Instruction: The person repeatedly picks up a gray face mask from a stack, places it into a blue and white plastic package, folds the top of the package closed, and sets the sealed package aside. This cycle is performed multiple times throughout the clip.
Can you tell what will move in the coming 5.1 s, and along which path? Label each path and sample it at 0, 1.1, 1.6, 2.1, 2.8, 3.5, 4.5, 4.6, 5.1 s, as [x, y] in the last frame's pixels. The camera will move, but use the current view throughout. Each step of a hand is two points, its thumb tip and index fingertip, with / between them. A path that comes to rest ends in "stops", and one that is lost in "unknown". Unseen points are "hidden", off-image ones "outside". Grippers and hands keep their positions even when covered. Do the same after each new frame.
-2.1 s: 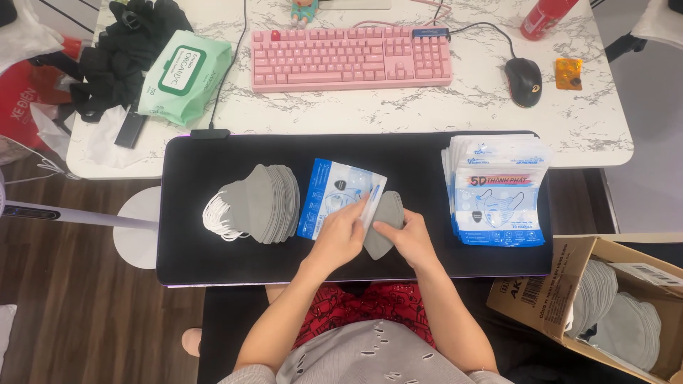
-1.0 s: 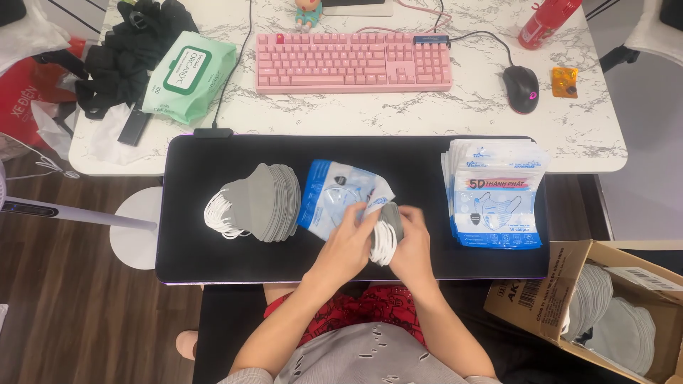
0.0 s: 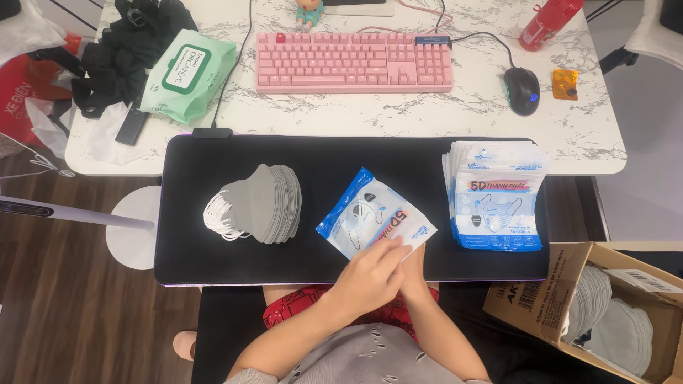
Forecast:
blue and white plastic mask package: [376, 219] [372, 233] [371, 231] [365, 237] [362, 240] [361, 240] [362, 216] [362, 218] [361, 222]
green wet wipes pack: [188, 74] [188, 74] [188, 74] [188, 74] [188, 74] [188, 74] [198, 24] [196, 15] [191, 30]
left hand: [397, 260]/[408, 248] [337, 228]/[336, 219] [328, 224]/[329, 226] [334, 229]/[334, 238] [342, 232]/[342, 240] [269, 167]/[262, 161] [235, 71]/[212, 71] [234, 71]/[207, 57] [351, 221]/[351, 206]
right hand: [375, 230]/[382, 215] [415, 229]/[427, 214] [412, 228]/[427, 216] [399, 236]/[398, 236] [381, 233]/[381, 238] [369, 226]/[369, 231] [378, 206]/[376, 212] [380, 206]/[378, 213] [374, 210]/[369, 208]

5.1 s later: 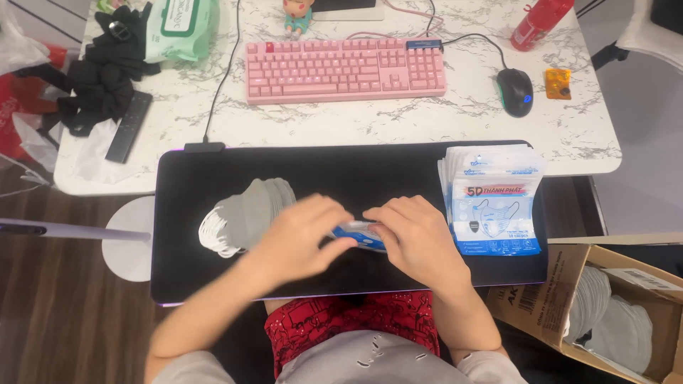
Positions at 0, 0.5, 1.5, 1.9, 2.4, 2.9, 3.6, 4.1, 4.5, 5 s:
blue and white plastic mask package: [361, 235] [378, 259] [186, 131] [190, 135] stops
gray face mask: hidden hidden hidden hidden hidden hidden [251, 222] [283, 228] [375, 229] [372, 231]
left hand: [351, 234]/[350, 219] [354, 258]/[356, 266] [181, 165]/[193, 138] [241, 367]/[260, 326] unknown
right hand: [374, 222]/[368, 220] [357, 256]/[364, 260] [403, 227]/[406, 211] [386, 220]/[389, 205] [317, 152]/[314, 136] [292, 137]/[291, 113] [386, 222]/[378, 208] [406, 211]/[369, 215] [390, 212]/[368, 207] [385, 220]/[363, 205]

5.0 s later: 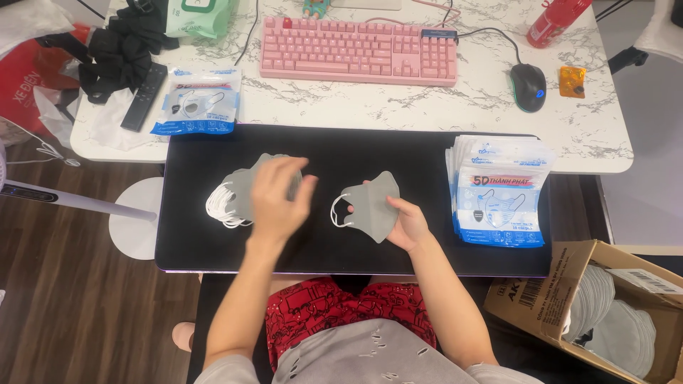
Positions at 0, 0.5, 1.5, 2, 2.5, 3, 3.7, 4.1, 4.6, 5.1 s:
gray face mask: [250, 191] [254, 192] [288, 192] [374, 208] [375, 209] [373, 209] [371, 208] [371, 209] [372, 208] hidden
gray face mask: hidden hidden hidden [256, 192] [256, 192] [256, 192] [255, 190] [259, 188] [290, 188] [374, 210]
left hand: [312, 173]/[308, 161] [266, 177]/[267, 159] [281, 181]/[284, 174] [369, 188]/[371, 181] [371, 188]/[371, 185] [354, 182]/[353, 174] [266, 176]/[264, 156] [252, 165]/[250, 159] [280, 180]/[283, 170] [366, 192]/[368, 184]
right hand: [384, 196]/[363, 182] [394, 188]/[364, 178] [382, 196]/[365, 181] [390, 194]/[371, 188] [379, 206]/[369, 195] [376, 205]/[368, 193] [374, 202]/[366, 191] [374, 202]/[366, 190] [374, 201]/[366, 190] [389, 192]/[373, 190]

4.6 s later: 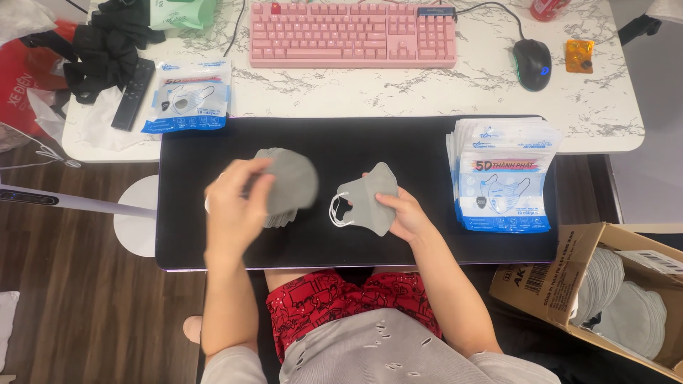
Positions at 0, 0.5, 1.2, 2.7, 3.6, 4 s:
gray face mask: [283, 182] [373, 200] [372, 200] [367, 200] [367, 199] hidden
gray face mask: hidden [252, 188] [252, 188] [254, 187] [262, 187] [360, 213]
left hand: [272, 175]/[274, 164] [363, 183]/[365, 174] [362, 182]/[362, 174] [256, 171]/[251, 159] [253, 173]/[254, 166] [360, 194]/[362, 183]
right hand: [372, 192]/[363, 181] [388, 181]/[371, 180] [374, 195]/[365, 183] stops

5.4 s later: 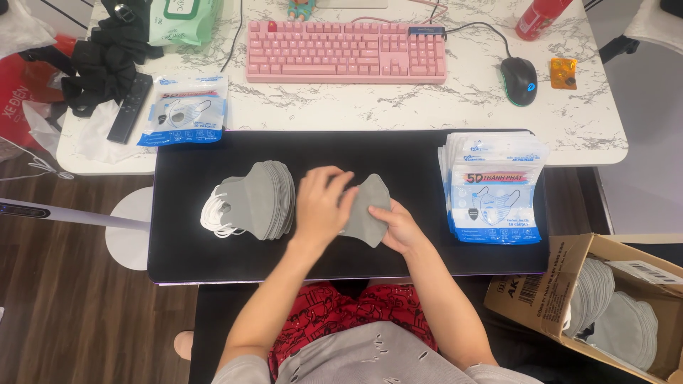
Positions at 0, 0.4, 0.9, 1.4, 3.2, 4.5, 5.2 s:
gray face mask: [249, 201] [250, 199] [250, 197] [286, 190] [362, 209] [359, 208] hidden
gray face mask: hidden hidden hidden hidden [250, 199] [249, 193] [368, 208]
left hand: [352, 185]/[349, 175] [249, 178]/[251, 163] [250, 175]/[245, 169] [269, 177]/[270, 169] unknown
right hand: [369, 208]/[361, 197] [367, 207]/[360, 195] [368, 207]/[361, 195] [368, 204]/[362, 194] [370, 207]/[363, 193] [366, 207]/[359, 192] [379, 192]/[363, 189]

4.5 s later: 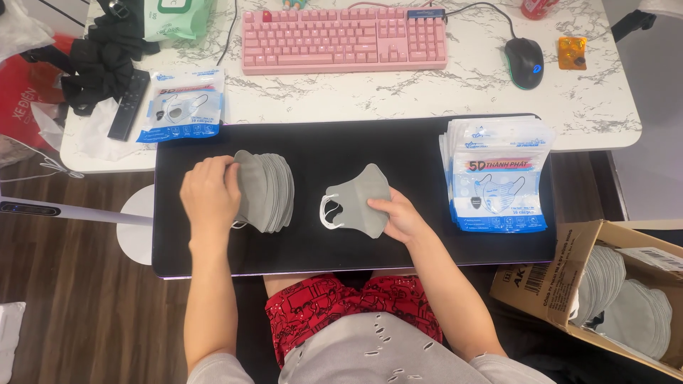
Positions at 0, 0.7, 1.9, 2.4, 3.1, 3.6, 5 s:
gray face mask: [249, 189] [370, 201] [360, 202] [361, 201] [361, 202] hidden hidden
gray face mask: hidden [248, 193] [248, 193] [246, 193] [269, 188] [368, 201] [361, 203]
left hand: [234, 165]/[233, 166] [361, 181]/[360, 176] [282, 161]/[278, 159] [241, 179]/[236, 163] [257, 176]/[252, 172] [359, 185]/[357, 177] [255, 166]/[258, 155]
right hand: [368, 200]/[360, 184] [380, 184]/[365, 182] [368, 200]/[362, 185] [368, 200]/[362, 186] [367, 200]/[362, 186] [377, 188]/[366, 185] [366, 196]/[362, 183]

